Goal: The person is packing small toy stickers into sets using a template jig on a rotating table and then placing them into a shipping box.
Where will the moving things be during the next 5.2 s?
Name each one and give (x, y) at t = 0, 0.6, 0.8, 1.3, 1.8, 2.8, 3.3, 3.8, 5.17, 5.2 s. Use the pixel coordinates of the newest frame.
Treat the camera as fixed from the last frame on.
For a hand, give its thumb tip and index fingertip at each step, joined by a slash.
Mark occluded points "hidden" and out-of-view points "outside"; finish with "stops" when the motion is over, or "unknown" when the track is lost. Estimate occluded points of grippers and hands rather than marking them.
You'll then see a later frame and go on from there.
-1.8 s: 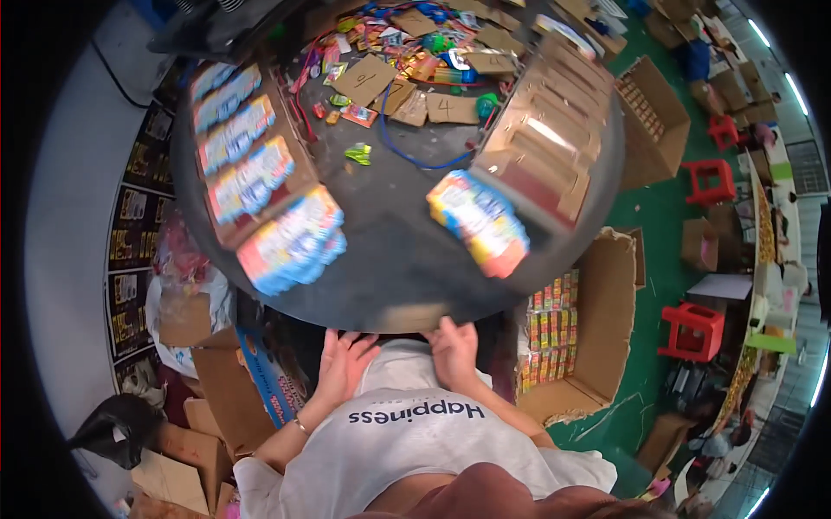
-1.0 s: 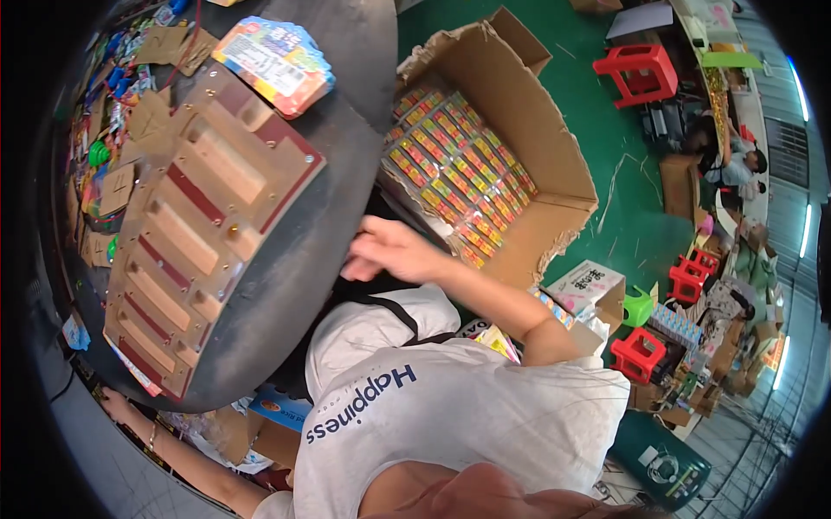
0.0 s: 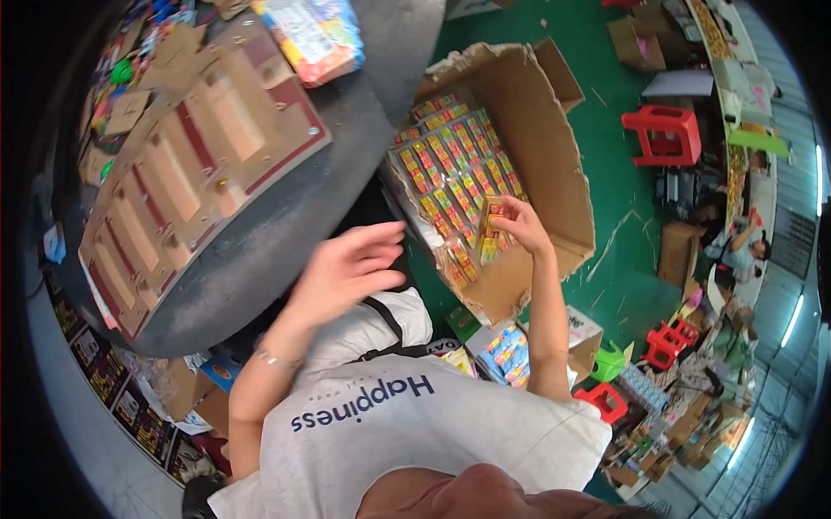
colorful blister strip: (492, 230) (203, 140) (233, 105) (219, 108) (219, 108) (219, 108) hidden hidden hidden hidden
colorful blister strip: (492, 230) (196, 173) (158, 170) (188, 158) (170, 167) (170, 167) hidden hidden hidden hidden
colorful blister strip: (492, 230) (168, 188) (138, 188) (125, 227) (136, 223) (129, 218) (129, 218) (129, 218) hidden hidden
colorful blister strip: (492, 230) (177, 188) (140, 193) (124, 237) (124, 252) (111, 264) (111, 264) (111, 264) hidden hidden
printed backing card: (309, 32) (309, 32) (309, 32) (309, 32) (309, 32) (327, 22) (247, 103) (252, 99) (196, 119) (196, 119)
printed backing card: hidden (97, 284) (97, 284) (97, 284) (97, 284) (105, 268) (153, 187) (176, 161) (171, 153) (171, 153)
printed backing card: hidden hidden hidden hidden hidden hidden (282, 16) (282, 16) (148, 205) (144, 208)
printed backing card: hidden hidden hidden hidden hidden hidden (86, 284) (86, 284) (120, 257) (117, 259)
left hand: (400, 286)/(397, 234) (205, 189)/(211, 158) (158, 189)/(170, 157) (136, 231)/(143, 197) (126, 241)/(135, 226) (106, 260)/(92, 264) (153, 185)/(126, 154) (213, 192)/(153, 148) (125, 255)/(103, 230) (126, 255)/(99, 230)
right hand: (488, 226)/(484, 206) (243, 114)/(251, 120) (257, 90)/(273, 83) (189, 141)/(206, 148) (144, 204)/(166, 208) (348, 29)/(368, 0) (283, 89)/(269, 44) (275, 156)/(265, 61) (157, 201)/(147, 163) (156, 211)/(141, 167)

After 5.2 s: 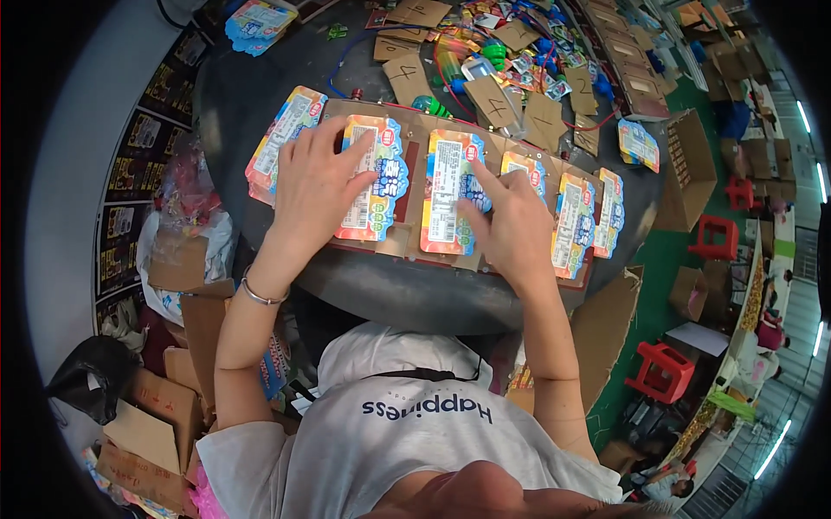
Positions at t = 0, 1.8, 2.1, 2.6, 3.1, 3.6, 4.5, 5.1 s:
round black rotating table: (448, 117) (386, 112) (385, 106) (453, 111) stops
colorful blister strip: hidden (495, 380) (493, 376) (566, 359) (564, 252) (554, 230) stops
colorful blister strip: hidden hidden hidden (564, 359) (530, 250) (516, 233) (496, 209) (496, 209)
colorful blister strip: hidden hidden hidden (569, 359) (526, 248) (500, 229) (427, 184) (431, 185)
colorful blister strip: hidden hidden hidden (566, 359) (517, 246) (484, 219) (352, 160) (355, 168)
left hand: (370, 181)/(372, 129) (182, 171)/(196, 170) (175, 124)/(180, 123) (537, 390)/(560, 347) (546, 265)/(542, 246) (512, 245)/(511, 216) (367, 143)/(339, 166) (267, 113)/(256, 95)
right hand: (459, 207)/(478, 163) (497, 376)/(502, 370) (489, 375)/(496, 369) (567, 361)/(570, 337) (573, 244)/(572, 253) (527, 229)/(525, 240) (437, 177)/(456, 184) (595, 243)/(615, 224)

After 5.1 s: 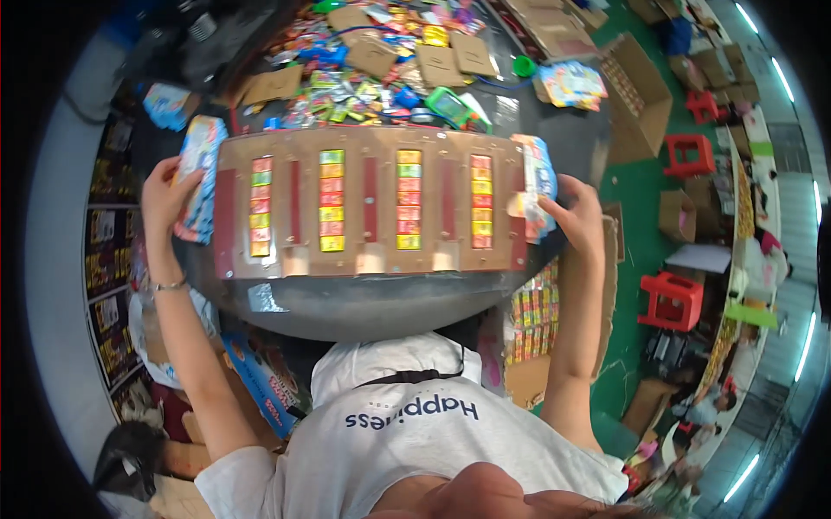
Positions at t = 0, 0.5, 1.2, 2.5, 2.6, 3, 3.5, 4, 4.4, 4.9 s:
round black rotating table: (377, 110) (377, 110) (377, 110) (377, 110) (377, 110) (377, 110) (377, 110) (371, 133) (346, 128) (310, 116)
printed backing card: (535, 186) (539, 183) (534, 205) (492, 202) (492, 202) (492, 202) (492, 202) (492, 202) (492, 202) hidden
printed backing card: (199, 175) (156, 161) (407, 196) (410, 201) (410, 201) (410, 201) (410, 201) (410, 201) hidden hidden
printed backing card: hidden hidden (546, 163) (577, 170) (561, 178) (334, 198) (332, 197) (332, 197) hidden hidden
printed backing card: hidden (200, 174) (200, 174) (192, 173) (201, 173) (274, 204) (266, 193) (266, 193) hidden hidden
left hand: (195, 173)/(183, 159) (163, 162)/(159, 134) (406, 205)/(385, 142) (178, 173)/(173, 145) (197, 167)/(185, 123) (278, 215)/(267, 174) (258, 396)/(276, 304) (229, 307)/(237, 287) (257, 320)/(271, 299) (144, 207)/(153, 213)
right hand: (546, 200)/(564, 174) (539, 195)/(560, 178) (554, 214)/(564, 170) (587, 189)/(605, 171) (578, 199)/(600, 165) (377, 206)/(366, 164) (520, 155)/(585, 126) (570, 208)/(560, 203) (536, 317)/(530, 309) (482, 359)/(489, 356)

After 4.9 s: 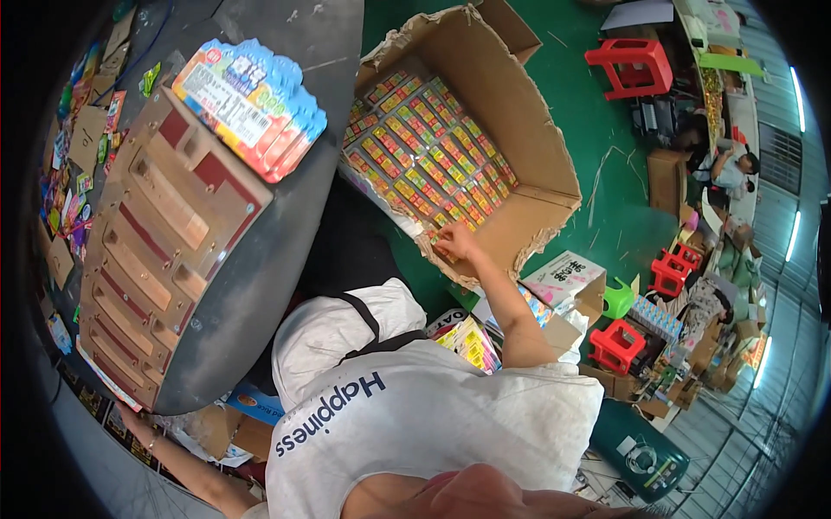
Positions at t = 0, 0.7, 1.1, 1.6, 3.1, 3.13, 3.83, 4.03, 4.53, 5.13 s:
round black rotating table: (143, 188) (128, 168) stops
colorful blister strip: (444, 244) (445, 227) (183, 244) (142, 224) (142, 224) (142, 224) (142, 224) hidden hidden hidden
colorful blister strip: hidden (437, 229) (176, 268) (138, 270) (121, 285) (121, 285) (121, 285) (121, 285) hidden hidden
colorful blister strip: hidden (431, 231) (163, 289) (128, 299) (111, 334) stops
colorful blister strip: hidden (427, 232) (155, 301) (123, 312) (109, 370) stops
printed backing card: (249, 106) (249, 106) (249, 106) (249, 106) (249, 106) (242, 98) (222, 42) (172, 188) (164, 200) (156, 201)
printed backing card: (102, 389) (102, 389) (102, 389) (102, 389) (109, 365) (112, 365) (106, 399) (114, 333) (125, 280) (119, 274)
printed backing card: hidden hidden hidden hidden hidden hidden (67, 232) (67, 232) (67, 232) (159, 151)
printed backing card: hidden hidden hidden hidden hidden hidden hidden (84, 399) (84, 399) (104, 358)
left hand: (116, 398)/(124, 390) (428, 280)/(412, 209) (173, 285)/(170, 257) (137, 299)/(125, 268) (102, 365)/(99, 361) (104, 365)/(100, 363) (91, 390)/(80, 386) (92, 324)/(73, 309) (157, 291)/(99, 262) (103, 362)/(95, 364)
right hand: (437, 244)/(443, 235) (435, 222)/(414, 184) (174, 224)/(189, 223) (129, 220)/(148, 208) (226, 82)/outside (242, 86)/(252, 15) (239, 72)/(245, 21) (196, 180)/(168, 119) (204, 232)/(158, 155) (256, 101)/(254, 51)

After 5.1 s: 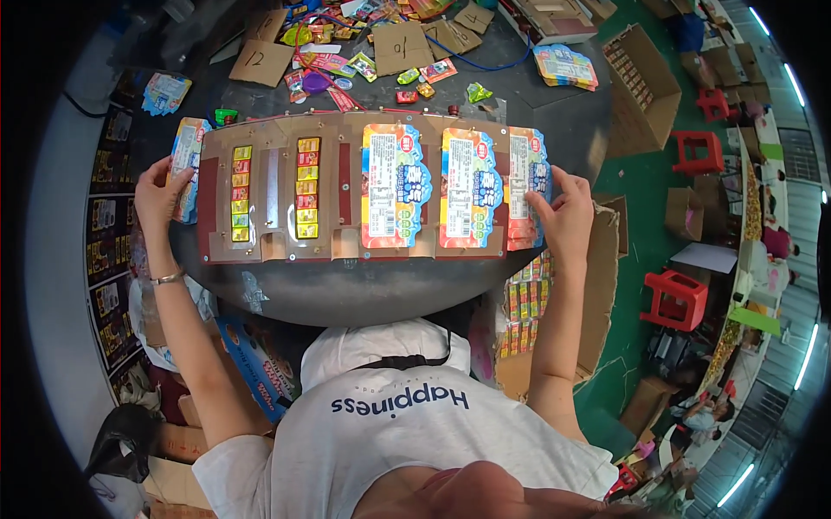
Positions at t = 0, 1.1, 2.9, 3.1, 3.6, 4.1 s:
round black rotating table: (370, 97) (370, 97) (349, 122) (368, 100) stops
printed backing card: (527, 186) (256, 197) hidden hidden hidden hidden
printed backing card: (187, 169) (241, 194) hidden hidden hidden hidden
left hand: (187, 169)/(173, 159) (258, 237)/(241, 161) (117, 240)/(122, 235) (118, 259)/(117, 244) (173, 230)/(167, 202) (388, 254)/(390, 213)
right hand: (531, 196)/(552, 171) (332, 225)/(338, 146) (542, 229)/(549, 226) (528, 235)/(538, 227) (528, 240)/(536, 232) (534, 234)/(536, 224)

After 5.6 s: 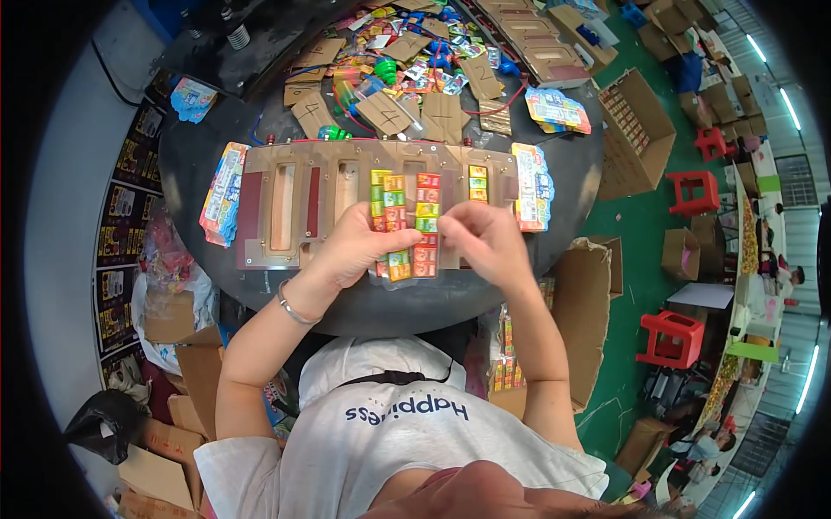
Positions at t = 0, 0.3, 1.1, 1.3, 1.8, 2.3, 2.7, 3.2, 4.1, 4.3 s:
colorful blister strip: (426, 224) (418, 205) (415, 203) (415, 203) (415, 203) (415, 203) hidden hidden hidden hidden
colorful blister strip: (396, 227) (347, 210) (348, 200) (353, 204) (344, 205) (344, 205) (344, 205) (344, 205) hidden hidden
colorful blister strip: (382, 222) (321, 212) (281, 207) (284, 204) (284, 204) (284, 204) (284, 204) (284, 204) hidden hidden
printed backing card: (531, 187) (531, 187) (531, 187) (531, 187) (533, 189) (540, 208) (483, 209) stops
printed backing card: (223, 193) (223, 193) (223, 193) (223, 193) (227, 186) (349, 199) (425, 204) (418, 198) stops
printed backing card: hidden hidden hidden hidden hidden hidden (531, 179) (533, 185) (357, 199) (358, 202)
printed backing card: hidden hidden hidden hidden hidden (242, 181) (242, 181) (226, 194) (284, 203) (284, 202)
left hand: (408, 230)/(410, 210) (343, 218)/(350, 196) (284, 195)/(268, 188) (271, 201)/(272, 176) (223, 178)/(212, 160) (334, 184)/(319, 140) (418, 209)/(407, 164) (234, 178)/(212, 162) (293, 213)/(286, 175) (290, 226)/(286, 170)
right hand: (457, 211)/(466, 215) (427, 200)/(440, 210) (361, 207)/(372, 200) (376, 231)/(372, 204) (540, 199)/(557, 183) (560, 209)/(567, 178) (493, 232)/(503, 189) (548, 197)/(566, 176) (381, 216)/(378, 176) (378, 227)/(381, 185)

